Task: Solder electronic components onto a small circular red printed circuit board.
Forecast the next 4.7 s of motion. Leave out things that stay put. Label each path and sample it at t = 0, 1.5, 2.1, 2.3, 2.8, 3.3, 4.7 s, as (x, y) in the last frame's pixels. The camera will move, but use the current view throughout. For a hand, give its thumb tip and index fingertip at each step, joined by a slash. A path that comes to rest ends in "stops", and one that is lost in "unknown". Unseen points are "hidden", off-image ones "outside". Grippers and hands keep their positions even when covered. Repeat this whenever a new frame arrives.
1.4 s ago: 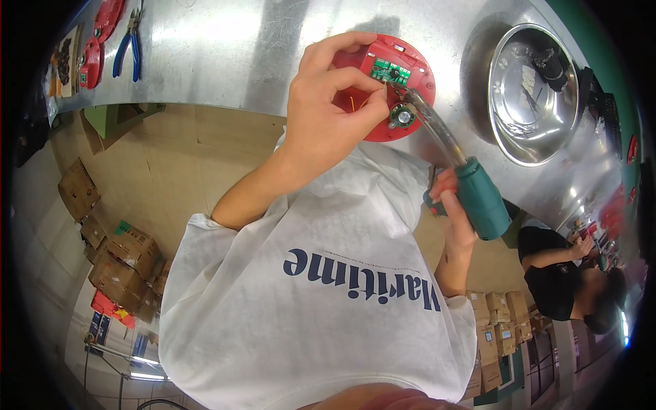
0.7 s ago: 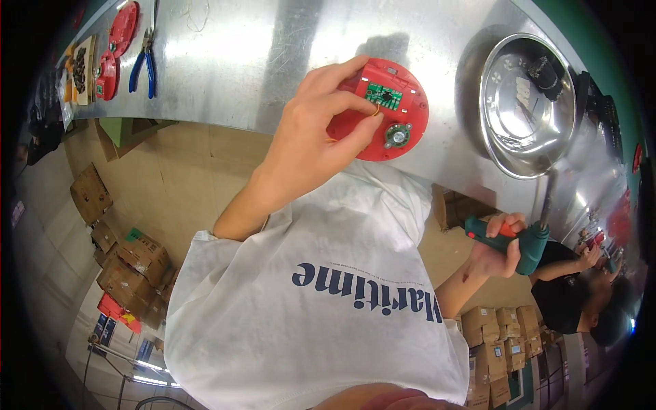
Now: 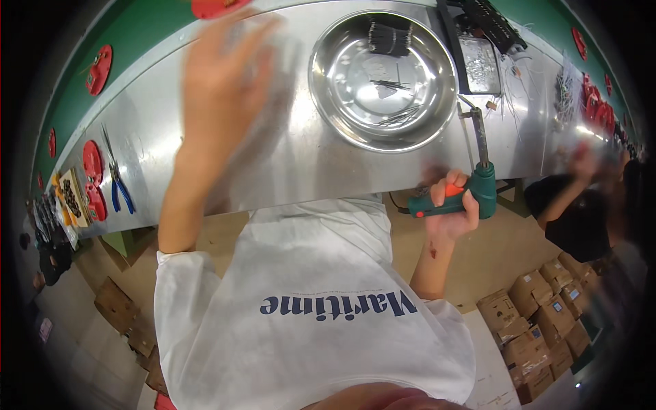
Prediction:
green soldering gun: (479, 188) (468, 182) (435, 159) (450, 161) (446, 177) (390, 175) (323, 153)
red disc with circuit board: (99, 70) (99, 70) (99, 70) (99, 70) (181, 33) (230, 185) (258, 170)
left hand: (266, 52)/(277, 26) (370, 136)/(367, 129) (347, 178)/(348, 164) (230, 60)/(215, 53) (184, 36)/(166, 21) (255, 194)/(242, 163) (284, 204)/(281, 197)
right hand: (469, 196)/(459, 182) (446, 184)/(441, 170) (384, 169)/(401, 145) (399, 170)/(421, 146) (399, 184)/(421, 154) (346, 197)/(357, 175) (297, 189)/(299, 164)

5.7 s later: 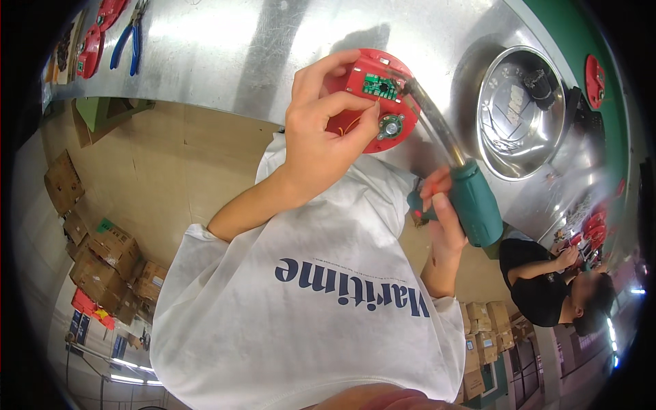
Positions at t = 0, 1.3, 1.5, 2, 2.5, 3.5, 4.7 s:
green soldering gun: (470, 195) (464, 205) (482, 222) (515, 239) (513, 230) (529, 245) (508, 227)
red disc with circuit board: (371, 100) (376, 99) (377, 98) (386, 98) (377, 95) hidden hidden
red disc with circuit board: hidden hidden hidden hidden hidden (413, 48) (383, 46)
left hand: (372, 109)/(372, 105) (372, 106)/(371, 102) (372, 106)/(372, 102) (365, 107)/(366, 99) (343, 75)/(372, 39) (361, 31)/(410, 4) (471, 166)/(484, 166)
right hand: (438, 199)/(435, 185) (429, 199)/(436, 189) (453, 219)/(457, 197) (503, 238)/(502, 218) (502, 229)/(498, 213) (524, 228)/(523, 217) (492, 218)/(496, 205)

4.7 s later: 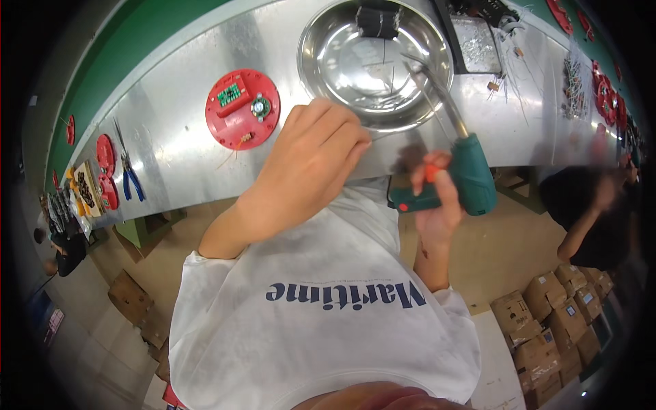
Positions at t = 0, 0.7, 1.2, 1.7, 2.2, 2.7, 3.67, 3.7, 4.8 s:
green soldering gun: (468, 171) (399, 141) (355, 127) (314, 130) (312, 126) (312, 128) (383, 154) (384, 154) (431, 169)
red disc with circuit board: (242, 110) (242, 110) (242, 110) (242, 110) (242, 110) (242, 110) (252, 146) stops
left hand: (354, 146)/(359, 137) (276, 184)/(268, 177) (261, 160)/(263, 150) (271, 187)/(272, 178) (274, 182)/(274, 174) (277, 181)/(274, 172) (259, 149)/(256, 147) stops
right hand: (442, 174)/(439, 159) (350, 170)/(364, 139) (314, 170)/(321, 133) (287, 173)/(288, 143) (289, 165)/(290, 139) (289, 163)/(290, 144) (359, 181)/(354, 158) (359, 181)/(355, 159) (409, 187)/(404, 159)

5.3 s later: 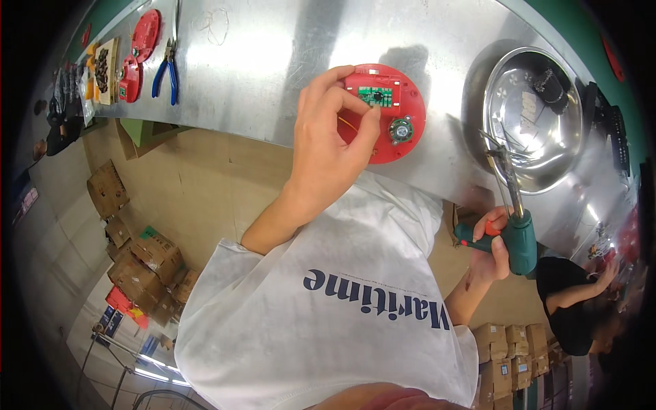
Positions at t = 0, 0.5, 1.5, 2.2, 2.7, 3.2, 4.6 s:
green soldering gun: (518, 238) (536, 248) (532, 242) (530, 244) (532, 245) (532, 248) (474, 153)
red disc with circuit board: (377, 113) (380, 80) hidden hidden hidden hidden hidden
red disc with circuit board: hidden hidden (395, 57) (367, 114) stops
left hand: (370, 115)/(366, 107) (354, 64)/(352, 28) (375, 75)/(405, 43) (491, 127)/(501, 128) (509, 150)/(513, 146) (506, 171)/(509, 169) (386, 154)/(390, 146)
right hand: (497, 243)/(504, 209) (524, 247)/(524, 228) (521, 243)/(521, 224) (519, 243)/(518, 226) (520, 243)/(519, 226) (516, 238)/(520, 222) (406, 165)/(432, 135)

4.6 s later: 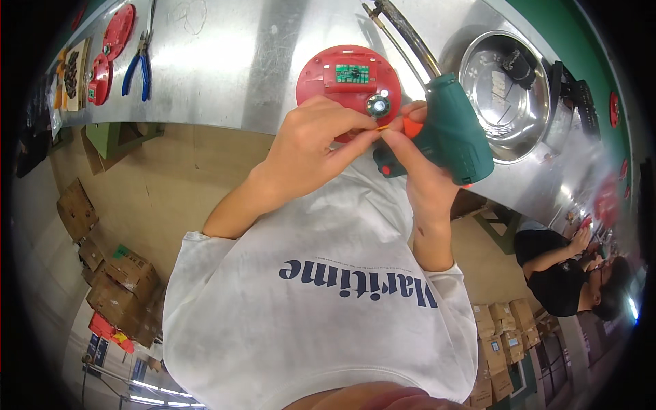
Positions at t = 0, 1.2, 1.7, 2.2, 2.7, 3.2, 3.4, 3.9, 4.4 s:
green soldering gun: (453, 125) (448, 124) (447, 121) (449, 118) (448, 117) (468, 143) (467, 173) (466, 176) (466, 181)
left hand: (367, 134)/(371, 125) (365, 133)/(367, 132) (372, 153)/(374, 132) (369, 141)/(373, 133) (370, 142)/(377, 135) (353, 109)/(354, 103) (351, 102)/(350, 98) stops
right hand: (388, 142)/(412, 111) (387, 142)/(408, 111) (386, 139)/(407, 110) (394, 133)/(410, 110) (396, 129)/(408, 109) (429, 144)/(430, 120) (435, 177)/(433, 151) (436, 182)/(433, 160) (436, 179)/(432, 181)

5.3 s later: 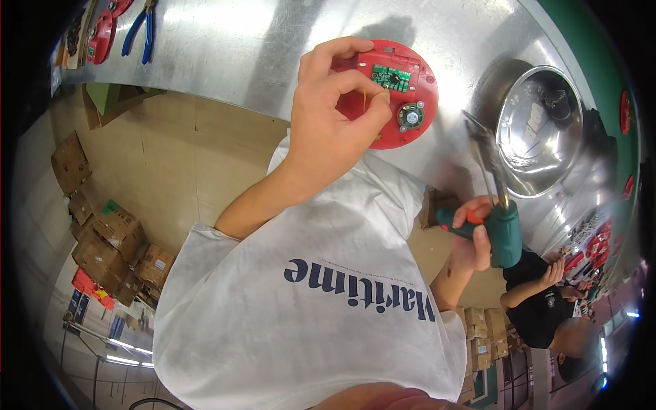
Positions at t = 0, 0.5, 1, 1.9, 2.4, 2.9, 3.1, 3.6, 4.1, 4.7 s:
green soldering gun: (502, 231) (521, 254) (517, 248) (510, 241) (512, 240) (517, 207) (519, 203) (513, 221) (499, 206) (479, 171)
red disc with circuit board: (386, 94) (387, 94) (410, 95) hidden hidden hidden hidden hidden hidden hidden
left hand: (381, 97)/(380, 95) (376, 94)/(372, 93) (366, 70)/(396, 34) (511, 105)/(519, 104) (511, 122)/(522, 127) (466, 190)/(477, 186) (465, 167)/(476, 156) unknown
right hand: (478, 232)/(490, 197) (507, 254)/(508, 235) (505, 249)/(503, 232) (501, 242)/(499, 225) (501, 238)/(500, 222) (477, 190)/(501, 179) (476, 179)/(503, 169) (475, 200)/(505, 190) (450, 197)/(480, 183) (413, 176)/(447, 146)

